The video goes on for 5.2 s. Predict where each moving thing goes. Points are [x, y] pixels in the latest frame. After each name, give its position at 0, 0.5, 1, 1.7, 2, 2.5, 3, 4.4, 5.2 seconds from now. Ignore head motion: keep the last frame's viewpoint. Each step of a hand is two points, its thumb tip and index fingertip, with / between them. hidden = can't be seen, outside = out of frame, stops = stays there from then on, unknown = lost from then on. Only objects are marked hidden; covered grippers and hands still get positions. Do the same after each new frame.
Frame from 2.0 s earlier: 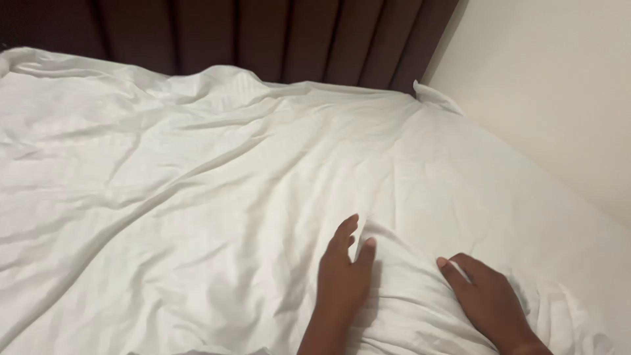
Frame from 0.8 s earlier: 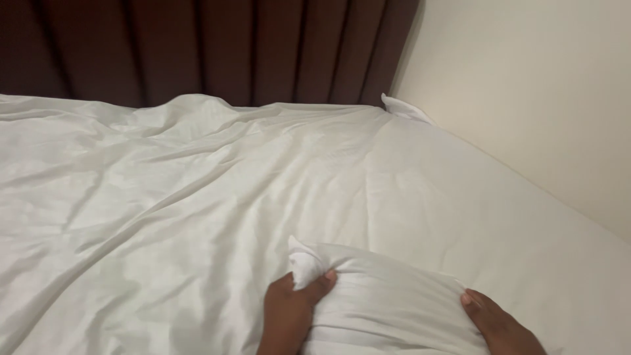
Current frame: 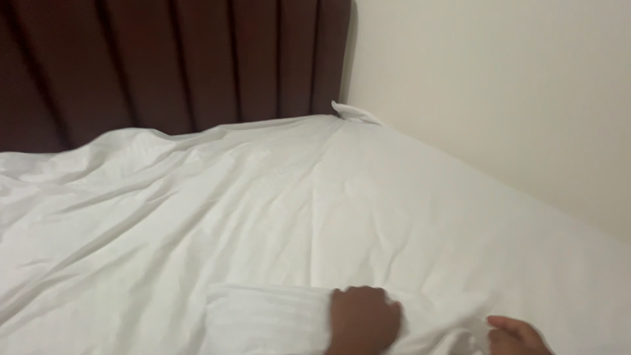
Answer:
white pillowcase: [315, 323] [356, 328] [350, 332] [345, 339] [354, 337] [298, 319] [346, 339] outside outside
left hand: [396, 304]/[381, 307] [354, 291]/[341, 298] [391, 278]/[358, 297] [371, 290]/[341, 303] [356, 292]/[348, 304] [388, 323]/[375, 310] [407, 252]/[372, 278] [334, 351]/[309, 307] outside
right hand: [497, 330]/[495, 323] [440, 351]/[429, 331] [446, 344]/[431, 319] [396, 316]/[403, 308] [399, 320]/[413, 291] [400, 334]/[418, 318] [410, 318]/[412, 290] [432, 332]/[444, 329] outside

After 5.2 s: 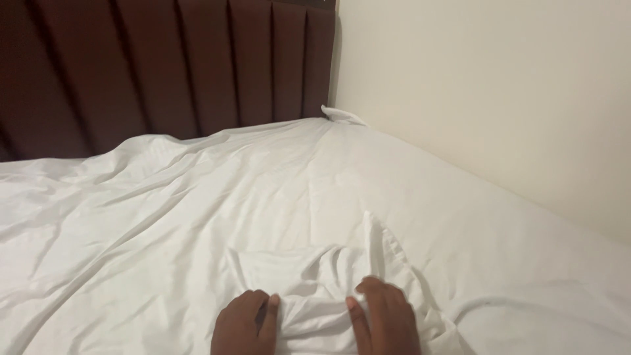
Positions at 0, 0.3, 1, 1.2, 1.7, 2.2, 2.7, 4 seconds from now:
white pillowcase: [320, 301] [328, 299] [337, 333] [342, 324] [340, 313] [334, 297] [333, 302] [342, 316]
left hand: [274, 299]/[267, 306] [279, 297]/[272, 277] [312, 329]/[302, 296] [317, 321]/[308, 286] [334, 284]/[323, 258] [323, 270]/[305, 255] [297, 270]/[270, 255] [267, 307]/[243, 326]
right hand: [352, 300]/[358, 293] [362, 297]/[371, 274] [356, 305]/[362, 282] [361, 310]/[368, 281] [362, 318]/[373, 304] [341, 258]/[343, 257] [369, 261]/[374, 259] unknown

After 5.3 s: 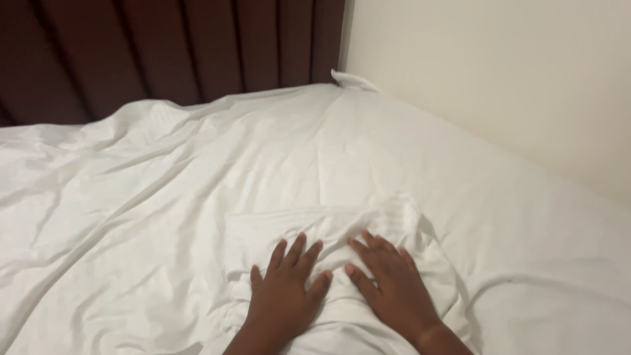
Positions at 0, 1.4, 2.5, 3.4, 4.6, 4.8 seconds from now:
white pillowcase: [337, 276] [333, 277] [317, 214] [314, 209] [305, 218] [308, 219]
white pillow: hidden hidden [386, 294] [393, 298] [384, 307] [286, 314]
left hand: [329, 276]/[318, 240] [276, 292]/[243, 286] [292, 279]/[271, 236] [279, 261]/[281, 242] [250, 266]/[252, 238] [228, 277]/[234, 245]
right hand: [349, 272]/[351, 240] [391, 281]/[419, 259] [313, 264]/[316, 229] [304, 270]/[310, 227] [311, 281]/[297, 257] [315, 279]/[302, 258]

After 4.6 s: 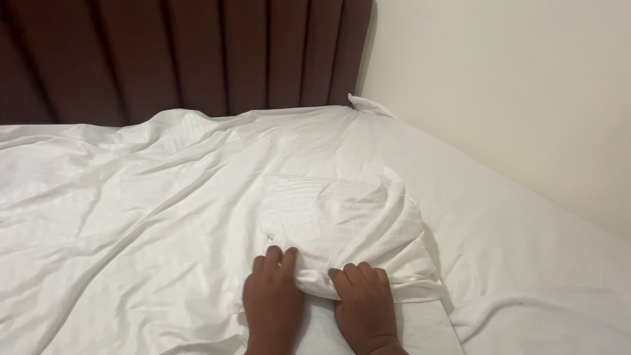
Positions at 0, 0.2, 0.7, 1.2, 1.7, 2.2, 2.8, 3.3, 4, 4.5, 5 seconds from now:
white pillowcase: [340, 237] [342, 238] [339, 241] [338, 243] [347, 245] [349, 253] [356, 249] [361, 247] [356, 249] [348, 249] [354, 223]
white pillow: [414, 325] [319, 326] [317, 327] [318, 330] [398, 338] [408, 352] [376, 350] [369, 331] [379, 337] [357, 341] [349, 297]
left hand: [288, 278]/[291, 252] [265, 287]/[271, 257] [260, 300]/[258, 273] [265, 307]/[263, 266] [274, 309]/[281, 268] [325, 329]/[341, 292] [343, 329]/[361, 302] [352, 313]/[370, 274] [343, 315]/[339, 275] [300, 297]/[265, 287] [291, 260]/[280, 229]
right hand: [343, 296]/[331, 273] [346, 295]/[335, 274] [349, 292]/[339, 271] [349, 308]/[338, 281] [307, 317]/[313, 296] [311, 333]/[312, 311] [364, 296]/[368, 279] [378, 329]/[382, 317] [397, 295]/[402, 285] [398, 295]/[415, 306] [397, 251]/[403, 260]

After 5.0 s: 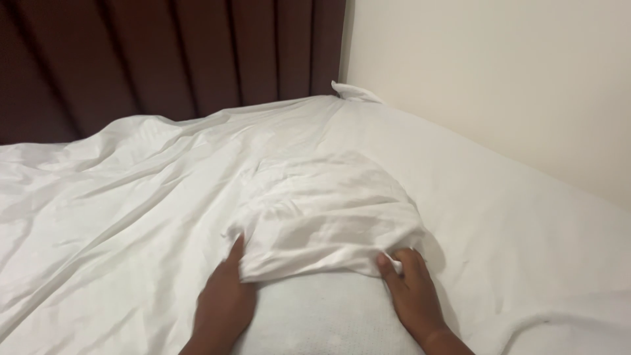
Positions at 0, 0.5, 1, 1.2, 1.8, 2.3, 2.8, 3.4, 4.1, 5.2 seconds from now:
white pillowcase: [327, 219] [318, 222] [320, 226] [320, 232] [313, 230] [324, 229] [321, 234] [324, 229] [320, 233] [320, 194]
white pillow: [323, 314] [320, 315] [323, 335] [324, 335] hidden hidden [345, 340] [323, 337] [414, 318] [295, 257]
left hand: [249, 271]/[236, 232] [208, 294]/[200, 235] [282, 311]/[300, 262] [296, 317]/[312, 283] [296, 326]/[318, 276] [305, 319]/[316, 277] [286, 351]/[286, 273] [259, 321]/[276, 269] [255, 318]/[238, 269] [228, 269]/[221, 263]
right hand: [383, 252]/[392, 261] [420, 271]/[427, 270] [337, 318]/[354, 278] [350, 320]/[349, 300] [369, 327]/[371, 300] [381, 321]/[369, 304] [385, 316]/[379, 305] [346, 322]/[353, 298] [343, 350]/[345, 326] [337, 271]/[327, 255]

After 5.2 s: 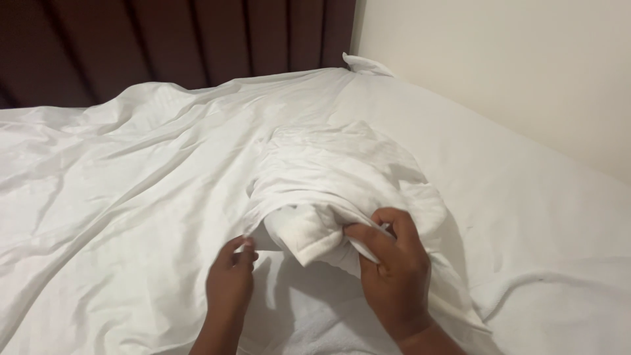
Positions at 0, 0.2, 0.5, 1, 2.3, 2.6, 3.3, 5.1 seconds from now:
white pillowcase: [340, 177] [340, 179] [332, 200] [329, 201] [331, 212] [336, 206] [334, 207] [320, 195]
white pillow: [315, 235] [311, 237] [285, 290] [278, 286] [401, 290] [403, 278] [406, 280] [411, 265]
left hand: [251, 246]/[243, 241] [275, 250]/[259, 230] [238, 257]/[236, 259] [263, 274]/[249, 274] [292, 333]/[277, 303] [285, 336]/[288, 324] [297, 301]/[283, 282] [325, 264]/[310, 251]
right hand: [358, 246]/[350, 230] [350, 245]/[337, 232] [319, 297]/[309, 300] [308, 297]/[288, 291] [322, 323]/[310, 302] [322, 287]/[323, 282] [318, 298]/[313, 284] [328, 233]/[315, 221]

